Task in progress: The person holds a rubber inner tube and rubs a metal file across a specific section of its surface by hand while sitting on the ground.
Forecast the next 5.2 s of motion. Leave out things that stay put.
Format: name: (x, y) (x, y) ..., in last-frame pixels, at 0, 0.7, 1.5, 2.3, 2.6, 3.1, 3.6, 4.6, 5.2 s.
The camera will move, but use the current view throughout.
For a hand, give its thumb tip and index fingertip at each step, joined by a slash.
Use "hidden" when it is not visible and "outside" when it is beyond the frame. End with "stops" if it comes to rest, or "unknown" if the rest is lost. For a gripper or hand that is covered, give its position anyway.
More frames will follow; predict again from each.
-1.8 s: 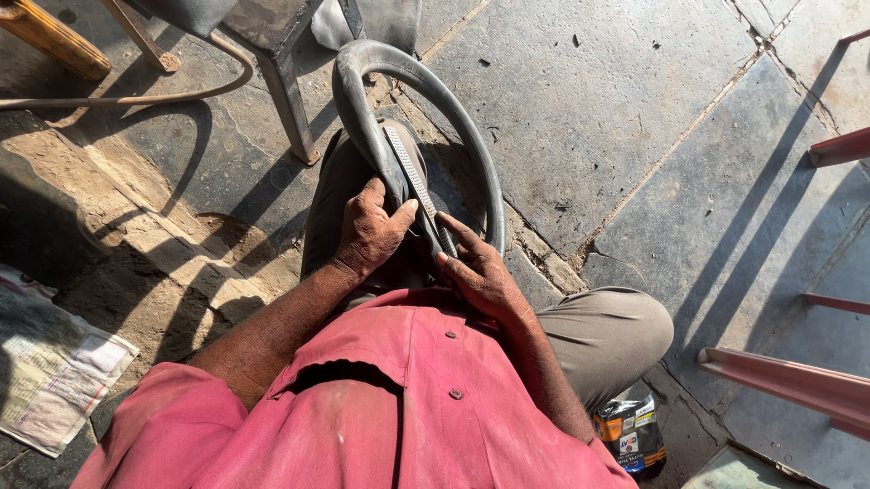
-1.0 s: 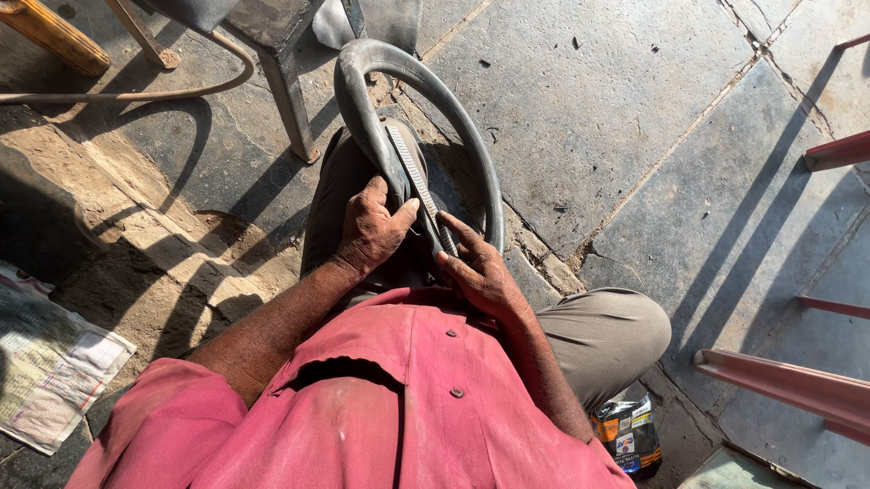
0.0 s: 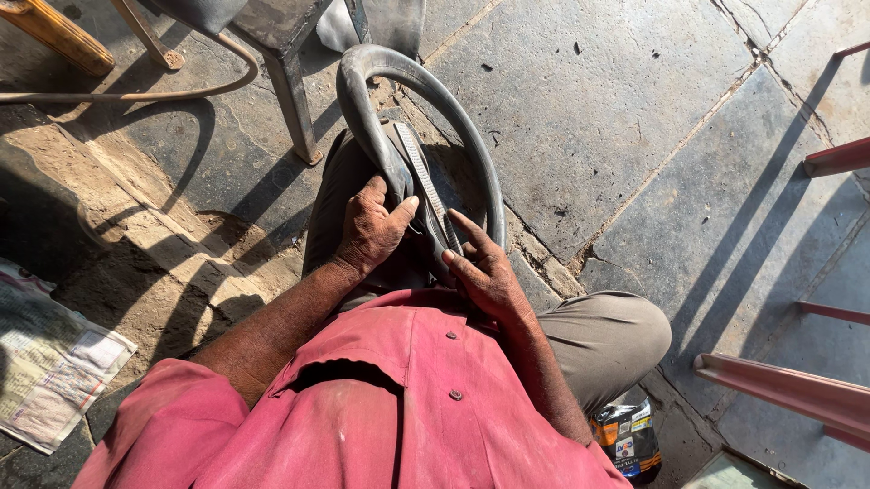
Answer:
flat metal file: (427, 185) (463, 157) (449, 170) (455, 171) (451, 174) (488, 211) (483, 207) stops
left hand: (414, 199)/(405, 190) (411, 194)/(402, 190) (417, 185)/(407, 186) stops
right hand: (447, 255)/(453, 212) (465, 218)/(462, 216) (445, 220)/(440, 211) (446, 219)/(441, 207) (449, 218)/(443, 210) (473, 212)/(469, 211) stops

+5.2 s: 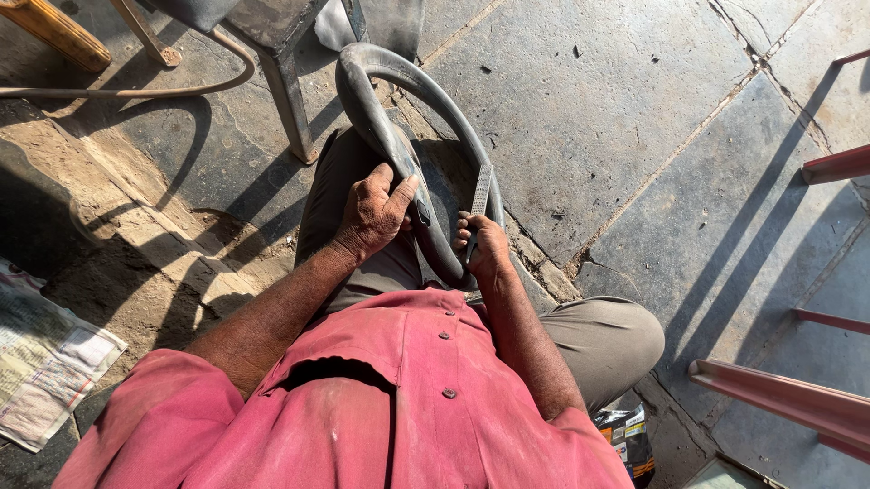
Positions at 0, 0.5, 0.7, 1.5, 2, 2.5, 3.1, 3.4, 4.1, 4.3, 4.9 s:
grey rubber inner tube: (390, 143) (390, 142) (390, 142) (392, 144) (395, 143) (394, 149) (409, 171) (400, 172) (431, 184) stops
flat metal file: (478, 206) (478, 207) (478, 207) (475, 207) (474, 206) (483, 190) (452, 187) (449, 233) (452, 188) (459, 215) (448, 198)
left hand: (419, 176)/(410, 187) (420, 175)/(413, 184) (419, 176)/(411, 187) (420, 176)/(410, 187) (422, 177)/(411, 184) (420, 186)/(411, 175) (413, 192)/(403, 182) (413, 210)/(402, 210) (417, 197)/(421, 166) (410, 201)/(412, 178) (416, 195)/(402, 193)
right hand: (469, 217)/(464, 214) (469, 218)/(463, 214) (469, 218)/(463, 214) (465, 219)/(459, 216) (464, 217)/(459, 215) (471, 210)/(468, 201) (460, 253)/(474, 208) (481, 301)/(480, 260) (470, 246)/(472, 205) (482, 270)/(482, 227) (479, 266)/(481, 223)

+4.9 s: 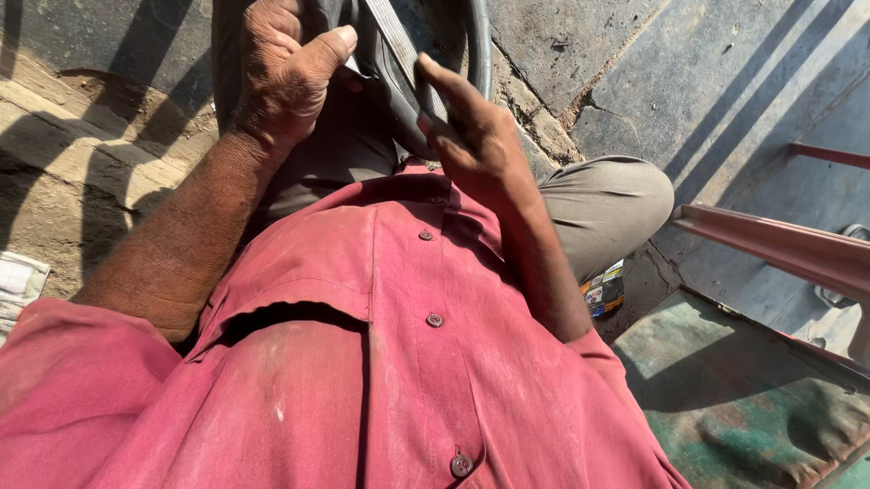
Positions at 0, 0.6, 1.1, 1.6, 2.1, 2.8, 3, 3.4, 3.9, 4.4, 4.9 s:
grey rubber inner tube: (364, 27) (351, 27) (354, 24) (355, 20) (369, 26) (364, 25) (372, 34) (378, 27) outside outside outside
flat metal file: (400, 46) (404, 61) (417, 72) (413, 74) (427, 75) (415, 49) (425, 83) (433, 78) (406, 74) (395, 66) outside
left hand: (351, 41)/(328, 38) (346, 45)/(335, 26) (345, 46)/(338, 18) (350, 46)/(338, 43) (357, 48)/(334, 52) (350, 53)/(341, 1) (357, 53)/(347, 19) (357, 46)/(341, 44) (353, 50)/(336, 48) (368, 63)/(363, 37) (370, 65)/(362, 48)
right hand: (449, 150)/(450, 85) (443, 150)/(443, 88) (462, 172)/(459, 110) (464, 180)/(458, 120) (462, 172)/(460, 113) (448, 139)/(451, 76) (458, 172)/(456, 112) (480, 182)/(475, 124) (458, 189)/(454, 128) (439, 173)/(441, 114) (420, 134)/(419, 73)

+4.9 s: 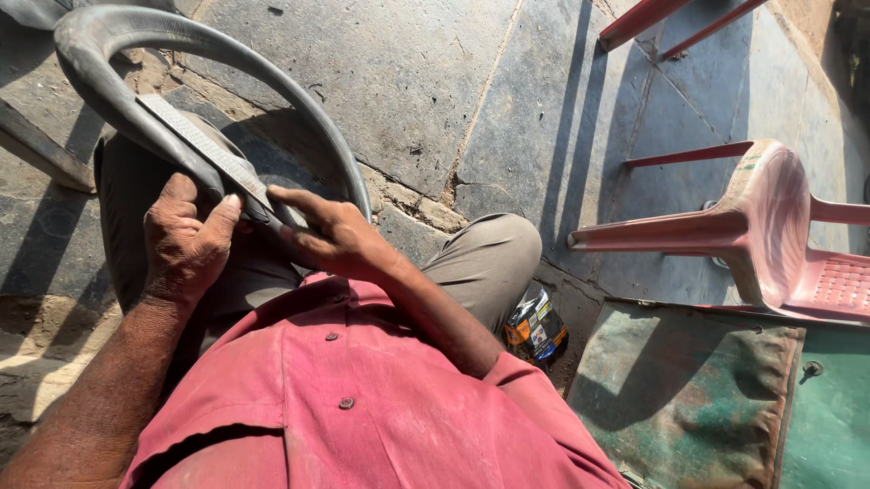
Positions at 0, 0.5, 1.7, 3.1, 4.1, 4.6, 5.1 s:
grey rubber inner tube: (150, 132) (174, 158) (250, 198) (244, 195) (242, 196) (265, 193) (267, 199)
flat metal file: (215, 158) (216, 156) (273, 196) (269, 181) (301, 193) (303, 205) (301, 208)
left hand: (234, 202)/(223, 192) (229, 194)/(196, 205) (223, 196)/(199, 226) (214, 199)/(196, 218) (220, 204)/(202, 224) (240, 197)/(206, 227) (234, 194)/(229, 205)
right hand: (294, 239)/(276, 195) (295, 235)/(278, 192) (325, 246)/(303, 201) (300, 225)/(283, 180) (340, 242)/(319, 196) (353, 256)/(329, 213) (348, 258)/(328, 214)

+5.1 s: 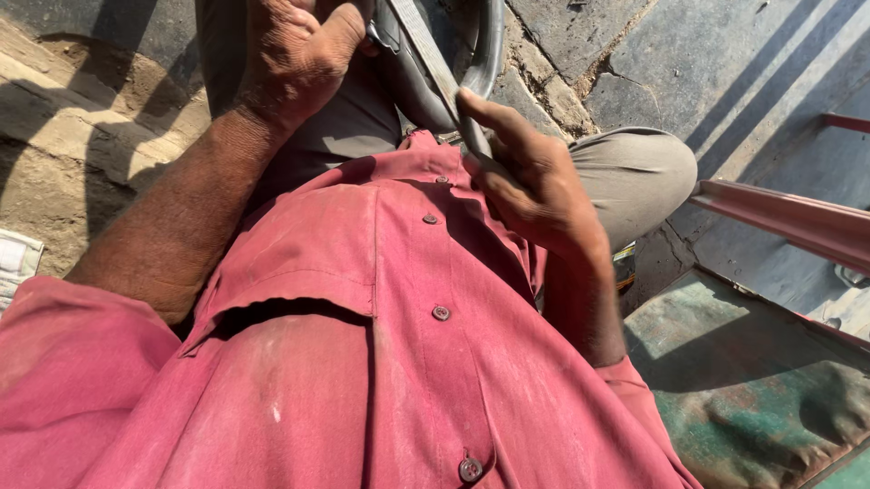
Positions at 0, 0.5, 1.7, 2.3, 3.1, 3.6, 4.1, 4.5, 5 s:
grey rubber inner tube: (387, 30) (382, 37) (382, 19) (383, 48) (391, 64) (375, 42) (377, 43) outside outside
flat metal file: (435, 61) (416, 44) (438, 55) (400, 32) (412, 59) (403, 42) (393, 21) outside outside
left hand: (350, 9)/(340, 23) outside/(353, 10) (344, 2)/outside (357, 1)/outside outside/(352, 1) outside/(345, 10) outside/(342, 1) outside (346, 19)/outside
right hand: (469, 150)/(466, 82) (450, 134)/(445, 62) (476, 149)/(471, 75) (432, 116)/(431, 46) (453, 151)/(445, 82) (440, 127)/(430, 54) (423, 101)/(420, 27) (428, 121)/(413, 40) (418, 117)/(410, 44)

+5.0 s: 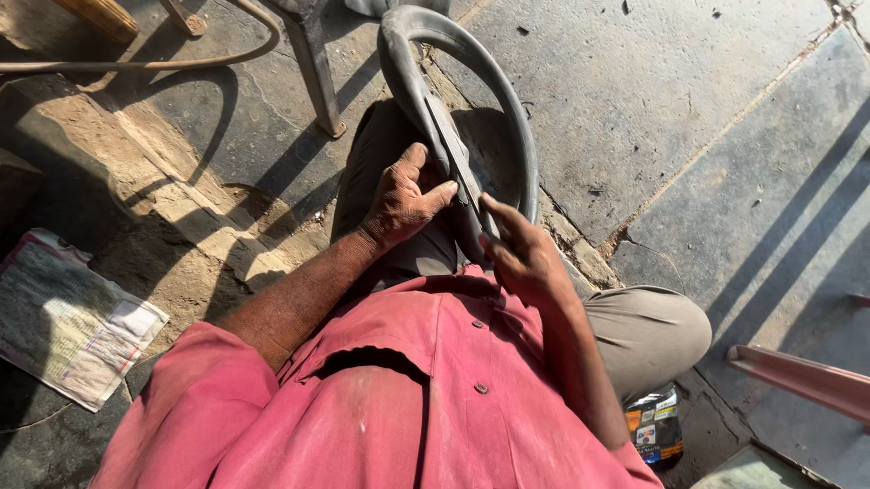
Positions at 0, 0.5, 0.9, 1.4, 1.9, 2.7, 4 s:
grey rubber inner tube: (420, 109) (431, 125) (450, 142) (454, 169) (456, 183) (460, 180) (449, 168)
flat metal file: (459, 163) (458, 139) (516, 137) (507, 179) (502, 187) (498, 184) (474, 170)
left hand: (454, 186)/(444, 165) (456, 182)/(445, 167) (466, 181)/(455, 172) (439, 170)/(438, 159) (453, 179)/(439, 174) (445, 171)/(427, 178) (439, 169)/(437, 155)
right hand: (490, 248)/(491, 203) (485, 220)/(488, 177) (492, 195)/(488, 184) (486, 202)/(477, 182) (473, 214)/(472, 184) (498, 246)/(516, 197) (485, 225)/(490, 183)

